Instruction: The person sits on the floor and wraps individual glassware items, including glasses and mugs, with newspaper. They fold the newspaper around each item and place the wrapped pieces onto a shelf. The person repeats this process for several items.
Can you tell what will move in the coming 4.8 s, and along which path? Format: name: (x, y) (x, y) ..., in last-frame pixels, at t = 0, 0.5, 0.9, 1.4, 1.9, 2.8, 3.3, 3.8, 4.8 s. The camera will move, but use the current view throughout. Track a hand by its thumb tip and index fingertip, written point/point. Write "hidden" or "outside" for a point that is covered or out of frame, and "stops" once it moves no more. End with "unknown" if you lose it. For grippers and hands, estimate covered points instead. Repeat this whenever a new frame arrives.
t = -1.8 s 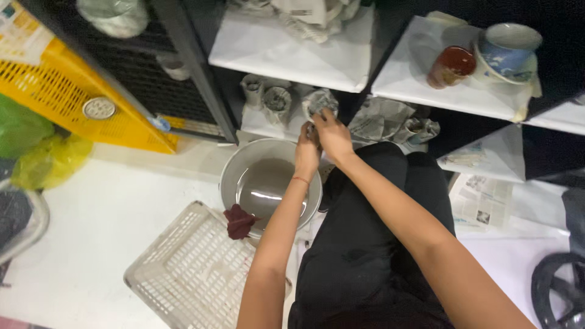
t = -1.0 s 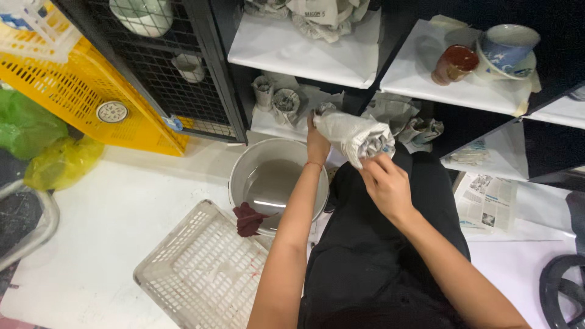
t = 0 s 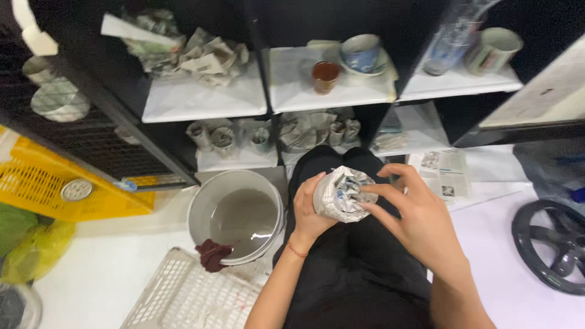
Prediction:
newspaper sheet with red, green and yellow print: (342, 195) (388, 199) (407, 211) (418, 224) (424, 222) (432, 215) (430, 220) (415, 216) (417, 202)
left hand: (350, 203)/(324, 173) (387, 218)/(366, 177) (398, 235)/(389, 187) (408, 255)/(404, 207) (404, 260)/(405, 206) (408, 255)/(402, 208) (399, 261)/(399, 206) (389, 258)/(387, 207) (393, 247)/(386, 208)
right hand: (365, 208)/(368, 191) (429, 208)/(435, 202) (446, 216)/(450, 202) (457, 218)/(461, 212) (476, 200)/(484, 183) (451, 226)/(468, 204) (485, 236)/(495, 226) (462, 234)/(472, 219) (456, 228)/(458, 220)

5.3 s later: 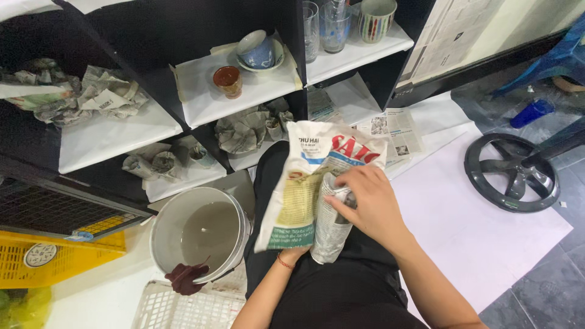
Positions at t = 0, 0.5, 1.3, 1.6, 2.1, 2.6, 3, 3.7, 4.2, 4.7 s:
newspaper sheet with red, green and yellow print: (315, 187) (312, 192) (322, 180) (328, 178) (332, 180) (348, 171) (306, 172) (335, 149) (350, 129) (384, 104)
tall clear drinking glass: hidden hidden hidden (340, 185) (342, 186) (307, 185) (343, 182) (398, 149) (460, 45) outside
left hand: (317, 214)/(318, 196) (302, 206)/(313, 198) (328, 214)/(312, 187) (337, 215)/(304, 184) (339, 222)/(334, 209) (331, 215)/(324, 203) (347, 215)/(331, 186) (353, 151)/(348, 159) (374, 119)/(364, 123) (406, 81)/(400, 79)
right hand: (327, 200)/(343, 183) (339, 210)/(347, 201) (347, 213)/(357, 203) (343, 215)/(353, 207) (345, 212)/(353, 207) (391, 187)/(389, 181) (354, 207)/(356, 170) (404, 161)/(439, 98) (449, 73)/(531, 30) outside

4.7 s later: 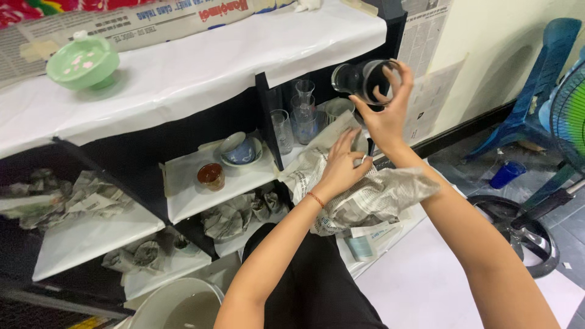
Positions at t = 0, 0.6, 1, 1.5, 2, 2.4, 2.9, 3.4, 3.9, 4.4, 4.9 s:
newspaper sheet with red, green and yellow print: (352, 187) (329, 159) (328, 157) (326, 155) (322, 152) (327, 158) (347, 198) (272, 291) (293, 279) (292, 266) (302, 320)
tall clear drinking glass: (364, 80) (349, 77) (342, 81) (335, 84) (333, 81) (340, 81) (339, 91) stops
left hand: (371, 162)/(367, 160) (363, 150)/(357, 151) (361, 148)/(355, 147) (365, 147)/(358, 138) (364, 144)/(358, 144) (364, 146)/(359, 145) (358, 193)/(351, 194) (245, 278)/(241, 245) (217, 258)/(166, 252) (240, 262)/(249, 256) (296, 283)/(305, 266)
right hand: (350, 100)/(396, 62) (339, 86)/(376, 47) (329, 86)/(362, 53) (325, 85)/(342, 63) (328, 80)/(335, 62) (337, 88)/(348, 61) (380, 224)/(383, 193) (335, 299)/(337, 292) (359, 236)/(353, 224) (355, 220)/(354, 229) (313, 255)/(306, 247)

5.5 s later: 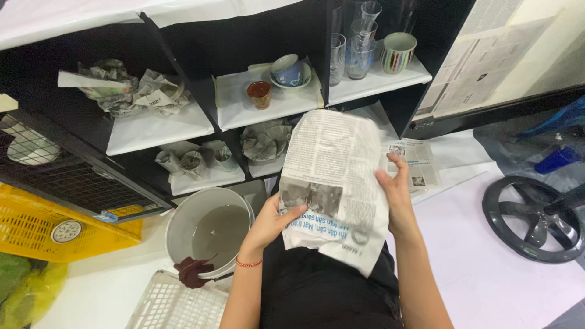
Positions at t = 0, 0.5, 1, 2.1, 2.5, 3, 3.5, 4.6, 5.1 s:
newspaper sheet with red, green and yellow print: (331, 187) (309, 218) (289, 214) (275, 174) (306, 183) (310, 197) (330, 227) (328, 189) (313, 178)
left hand: (306, 209)/(307, 196) (306, 232)/(294, 185) (266, 192)/(295, 153) (234, 144)/(228, 146) (254, 173)/(257, 167) (254, 186)/(251, 173) (262, 225)/(253, 173) (301, 184)/(303, 176) (321, 218)/(317, 207)
right hand: (379, 174)/(388, 157) (377, 198)/(392, 166) (368, 211)/(395, 180) (341, 176)/(339, 167) (375, 164)/(381, 157) (357, 202)/(360, 179) (372, 205)/(360, 192) (342, 213)/(357, 177) (320, 223)/(336, 185)

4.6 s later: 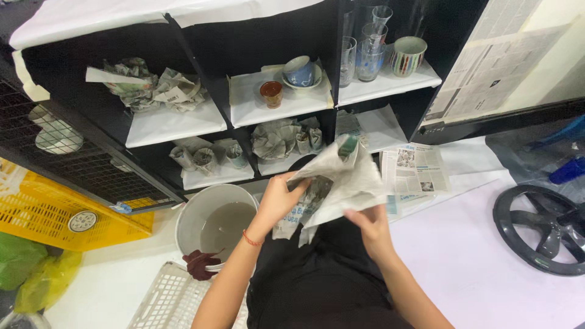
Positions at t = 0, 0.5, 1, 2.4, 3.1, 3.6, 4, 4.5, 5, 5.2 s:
newspaper sheet with red, green and yellow print: (334, 187) (318, 176) (344, 188) (352, 187) (356, 134) (348, 132) (349, 134) (345, 138) stops
left hand: (307, 182)/(309, 175) (326, 215)/(322, 205) (339, 223)/(341, 188) (346, 184)/(344, 173) (357, 152)/(340, 135) (349, 149)/(344, 129) (353, 156)/(347, 139) (345, 163)/(347, 146) (240, 160)/(237, 152) (193, 143)/(185, 134)
right hand: (347, 211)/(362, 177) (325, 219)/(341, 183) (350, 209)/(342, 195) (372, 202)/(383, 166) (371, 133)/(367, 126) (346, 142)/(344, 129) (345, 149)/(342, 132) (354, 147)/(351, 147) (245, 163)/(236, 150) (210, 160)/(194, 136)

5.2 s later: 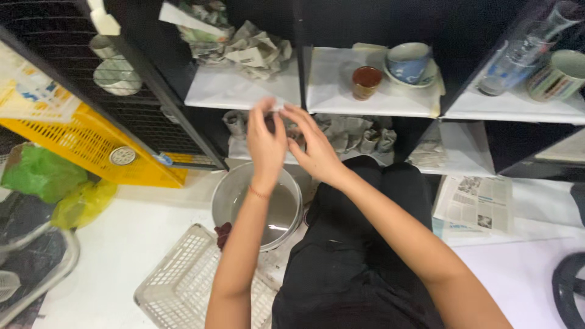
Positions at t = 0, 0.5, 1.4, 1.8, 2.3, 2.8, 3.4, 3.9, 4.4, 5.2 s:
newspaper-wrapped bundle with dark photo: hidden hidden hidden hidden hidden (258, 126) (276, 195) (333, 239) (354, 257) (357, 275)
left hand: (276, 115)/(270, 102) (268, 132)/(263, 119) (257, 95)/(252, 85) (252, 110)/(250, 103) (259, 113)/(254, 102) (272, 146)/(266, 141) (265, 229)/(253, 217) (299, 250)/(284, 226) (312, 264)/(312, 242) (325, 307)/(332, 281)
right hand: (292, 141)/(283, 109) (292, 149)/(287, 126) (280, 153)/(279, 137) (278, 153)/(277, 136) (268, 110)/(277, 102) (278, 124)/(268, 108) (303, 200)/(303, 170) (352, 228)/(359, 197) (361, 250)/(365, 215) (370, 282)/(361, 243)

